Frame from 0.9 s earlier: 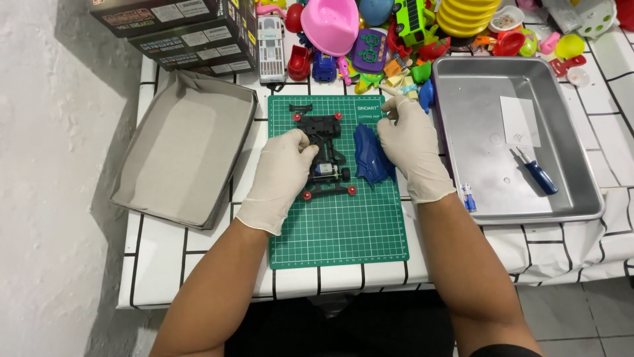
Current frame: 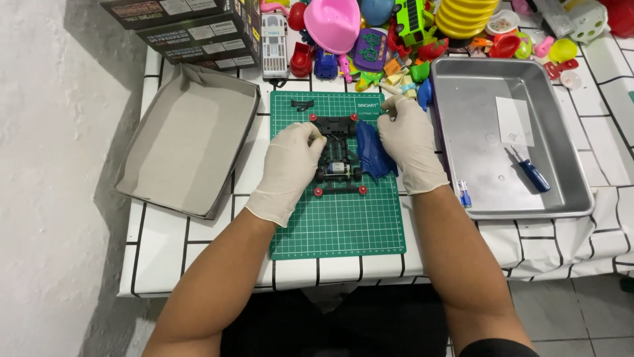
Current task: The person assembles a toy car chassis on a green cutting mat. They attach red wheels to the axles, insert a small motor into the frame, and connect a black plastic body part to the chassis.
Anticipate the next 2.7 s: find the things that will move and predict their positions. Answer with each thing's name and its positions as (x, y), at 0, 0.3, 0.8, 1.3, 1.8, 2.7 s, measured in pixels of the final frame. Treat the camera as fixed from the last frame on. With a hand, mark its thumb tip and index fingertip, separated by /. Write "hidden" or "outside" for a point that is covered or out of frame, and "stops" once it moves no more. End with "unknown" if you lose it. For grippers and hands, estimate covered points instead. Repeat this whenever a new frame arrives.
left hand: (321, 140)/(320, 139) (288, 101)/(292, 102) (315, 103)/(318, 87) (337, 138)/(344, 119) (333, 131)/(342, 121) (323, 119)/(326, 107)
right hand: (386, 121)/(379, 112) (382, 117)/(374, 107) (390, 108)/(388, 97) (481, 193)/(468, 171) (483, 203)/(467, 185) (340, 139)/(336, 112)

